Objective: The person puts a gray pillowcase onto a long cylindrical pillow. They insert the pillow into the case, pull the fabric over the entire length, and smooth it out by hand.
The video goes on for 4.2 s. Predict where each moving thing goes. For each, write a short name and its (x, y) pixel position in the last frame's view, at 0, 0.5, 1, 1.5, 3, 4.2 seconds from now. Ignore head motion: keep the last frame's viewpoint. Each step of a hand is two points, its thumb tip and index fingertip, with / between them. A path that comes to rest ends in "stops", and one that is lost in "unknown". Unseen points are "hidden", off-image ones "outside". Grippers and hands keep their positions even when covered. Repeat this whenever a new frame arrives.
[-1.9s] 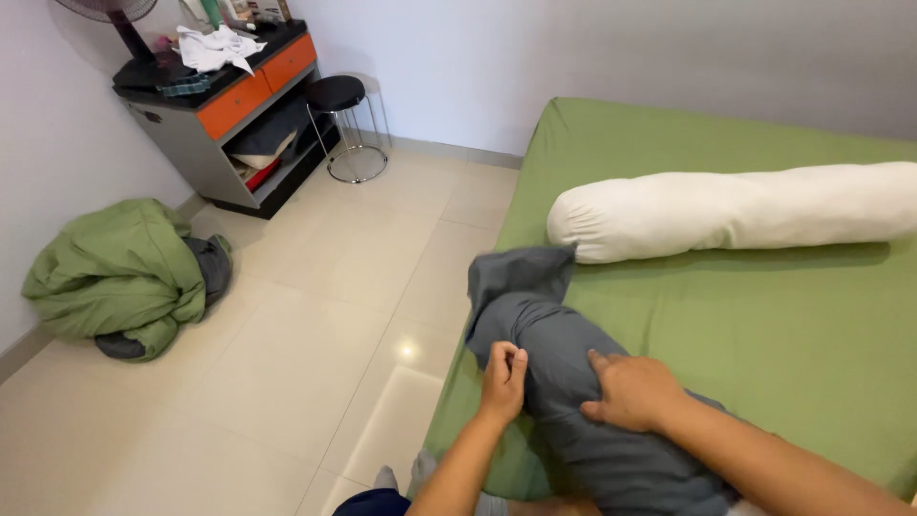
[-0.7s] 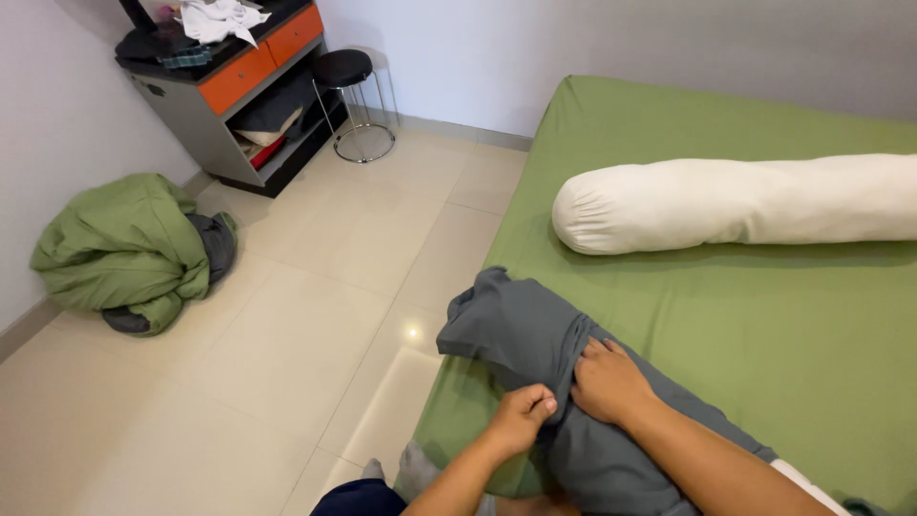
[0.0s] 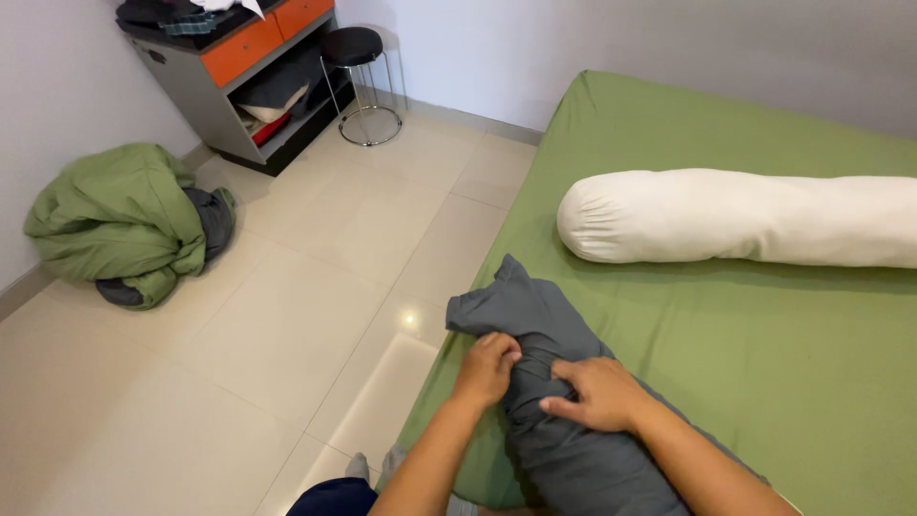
gray pillowcase: (576, 401) (564, 374) (558, 360) (593, 361) (536, 395) (553, 356)
pale pink bolster pillow: (638, 480) (606, 437) (600, 413) (632, 420) (600, 467) (586, 401)
left hand: (519, 355)/(515, 350) (496, 345)/(483, 319) (493, 328)/(489, 323) (521, 353)/(512, 333) (506, 366)/(503, 362) (497, 367)/(489, 350)
right hand: (551, 399)/(566, 378) (575, 307)/(579, 303) (559, 345)/(545, 298) (611, 316)/(617, 280) (482, 427)/(479, 405) (588, 332)/(588, 304)

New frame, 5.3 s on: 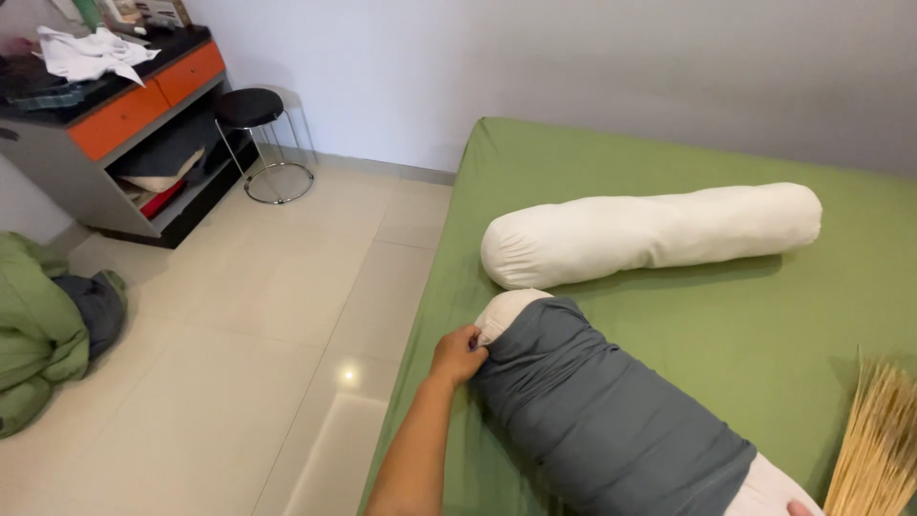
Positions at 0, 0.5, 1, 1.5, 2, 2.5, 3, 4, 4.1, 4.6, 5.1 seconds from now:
gray pillowcase: (609, 419) (559, 467) (562, 444) (542, 427) (543, 424) (546, 434) (563, 452) (565, 424) (568, 446) (563, 472) (558, 489)
pale pink bolster pillow: (681, 473) (669, 491) (661, 422) (648, 411) (650, 405) (642, 406) (661, 423) (673, 414) (677, 434) (674, 461) (683, 472)
left hand: (483, 354)/(480, 342) (387, 491)/(382, 488) outside (400, 451)/(405, 423) (405, 442)/(399, 442) (392, 446)/(377, 452) (443, 463)/(439, 452) (460, 416)/(442, 427) (465, 461)/(449, 469) (484, 464)/(476, 438) (453, 478)/(448, 483)

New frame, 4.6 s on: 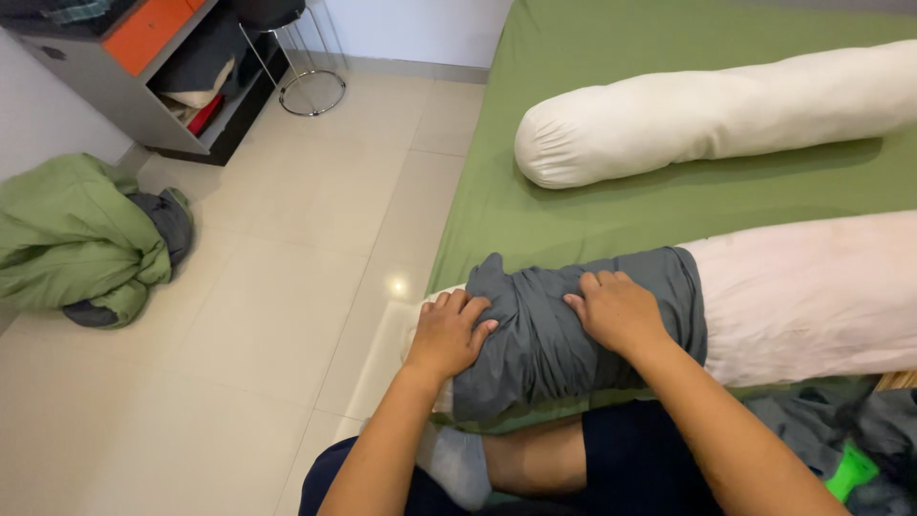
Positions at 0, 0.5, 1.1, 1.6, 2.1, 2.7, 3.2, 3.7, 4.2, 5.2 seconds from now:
gray pillowcase: (573, 333) (570, 349) (563, 330) (567, 294) (551, 274) (541, 318) (558, 298) (560, 309) (604, 322) (515, 276)
pale pink bolster pillow: (688, 315) (698, 327) (699, 315) (685, 281) (670, 265) (662, 266) (667, 262) (671, 260) (701, 286) (641, 241)
left hand: (493, 327)/(484, 304) (468, 343)/(463, 348) (453, 294)/(448, 301) (450, 292)/(450, 282) (463, 335)/(421, 279) (404, 320)/(401, 314) (517, 356)/(483, 307) (500, 371)/(463, 351) (466, 352)/(436, 329) (476, 347)/(453, 302)
right hand: (572, 300)/(595, 294) (640, 280)/(659, 273) (634, 294)/(667, 303) (627, 306)/(640, 309) (627, 333)/(654, 345) (658, 251)/(670, 264) (583, 303)/(594, 302) (668, 237)/(689, 244) (730, 228)/(733, 243) (818, 270)/(833, 269)

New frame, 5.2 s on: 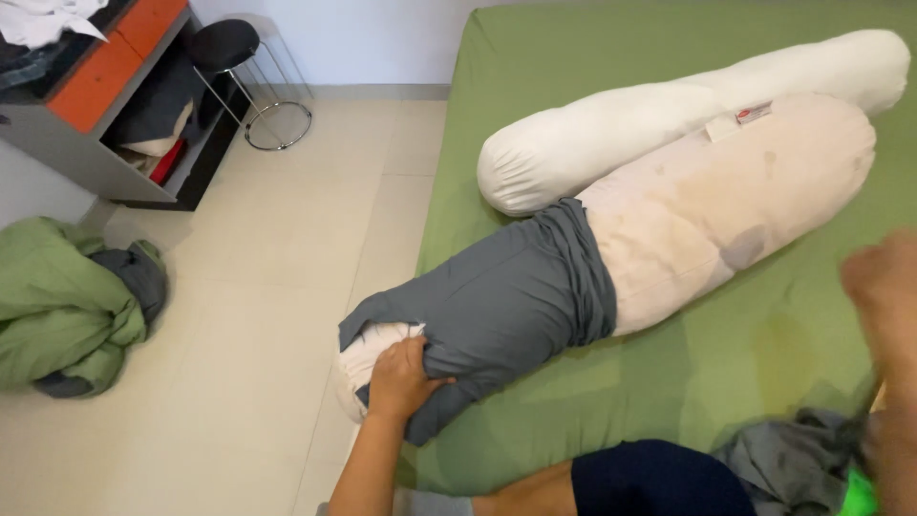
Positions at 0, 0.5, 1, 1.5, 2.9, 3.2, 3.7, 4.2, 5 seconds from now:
gray pillowcase: (487, 308) (478, 326) (461, 380) (431, 399) (476, 390) (472, 388) (489, 392) (438, 372) (464, 371)
pale pink bolster pillow: (609, 258) (599, 269) (574, 323) (570, 340) (578, 357) (571, 344) (568, 369) (544, 353) (548, 364)
left hand: (455, 387)/(426, 344) (435, 407)/(427, 389) (356, 464)/(358, 457) (392, 487)/(368, 453) (469, 376)/(442, 366) (465, 349)/(434, 330) (451, 410)/(410, 396) (429, 388)/(405, 366) (432, 366)/(401, 361)
right hand: (792, 263)/(807, 260) (578, 303)/(591, 295) (639, 292)/(651, 306) (520, 318)/(534, 302) (660, 293)/(662, 279) (533, 331)/(549, 302) (708, 245)/(697, 248) (632, 421)/(633, 392) (690, 297)/(676, 294)

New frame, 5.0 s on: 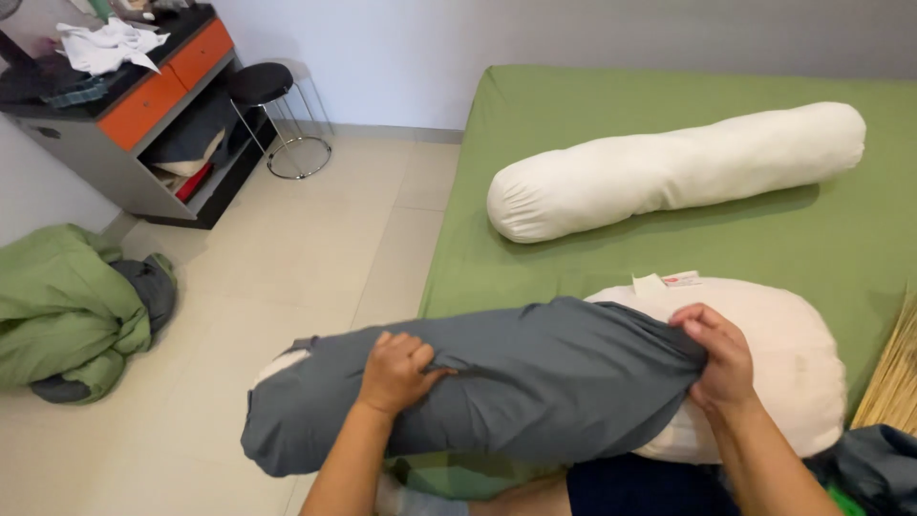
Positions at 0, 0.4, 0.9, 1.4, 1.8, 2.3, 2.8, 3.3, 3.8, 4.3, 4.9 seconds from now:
gray pillowcase: (480, 380) (425, 287) (410, 308) (427, 331) (424, 335) (468, 293) (483, 278) (498, 304) (515, 314) (520, 298) (620, 203)
pale pink bolster pillow: (559, 378) (535, 374) (494, 374) (513, 382) (513, 387) (553, 315) (569, 310) (560, 322) (558, 332) (575, 342) (628, 272)
left hand: (450, 374)/(422, 366) (507, 342)/(490, 294) (453, 352)/(456, 335) (488, 411)/(487, 402) (492, 379)/(479, 374) (615, 344)/(629, 298) (540, 348)/(545, 284) (520, 369)/(521, 317) (515, 372)/(498, 343) (456, 312)/(479, 283) (586, 375)/(587, 336)
right hand: (690, 324)/(677, 322) outside/(527, 487) (534, 440)/(518, 385) (579, 332)/(571, 304) (621, 462)/(587, 408) (700, 362)/(708, 349) (564, 332)/(569, 322) (662, 301)/(664, 286) (683, 291)/(694, 285) (675, 446)/(690, 423) (612, 395)/(599, 373)

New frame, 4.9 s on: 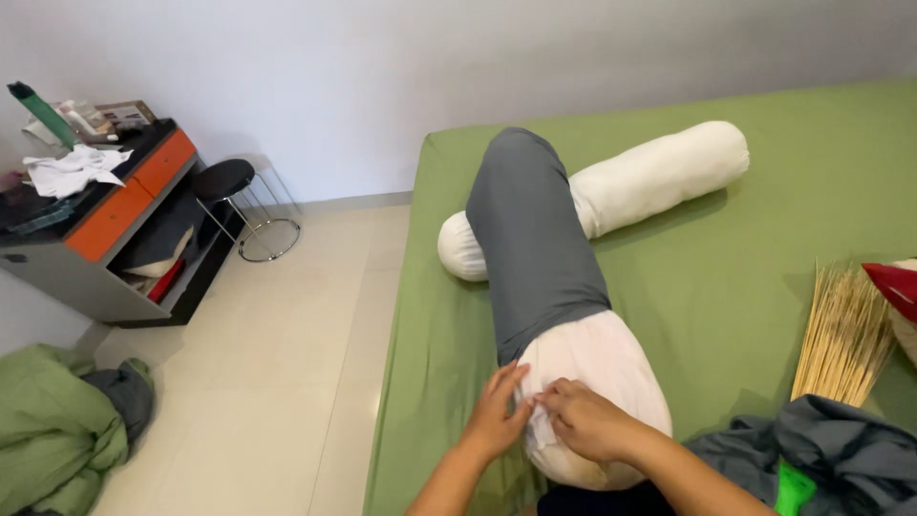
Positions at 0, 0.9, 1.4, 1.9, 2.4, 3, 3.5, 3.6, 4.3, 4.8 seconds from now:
gray pillowcase: (533, 241) (502, 239) (495, 246) (511, 267) (523, 249) (526, 248) (527, 245) (523, 239) (513, 247) (484, 268)
pale pink bolster pillow: (552, 301) (526, 303) (511, 302) (533, 323) (553, 321) (563, 308) (549, 286) (548, 282) (535, 288) (493, 313)
left hand: (532, 404)/(526, 367) (565, 354)/(559, 355) (539, 398)/(534, 369) (484, 438)/(478, 414) (576, 373)/(589, 360) (547, 381)/(544, 367) (503, 367)/(500, 355) (505, 377)/(501, 359) (556, 461)/(554, 458) (468, 446)/(442, 404)
right hand: (554, 420)/(541, 400) (581, 339)/(593, 295) (592, 390)/(591, 390) (648, 395)/(641, 369) (630, 353)/(609, 325) outside/(625, 475) (619, 380)/(624, 345) (622, 361)/(635, 329) (583, 380)/(575, 355) (523, 413)/(510, 385)

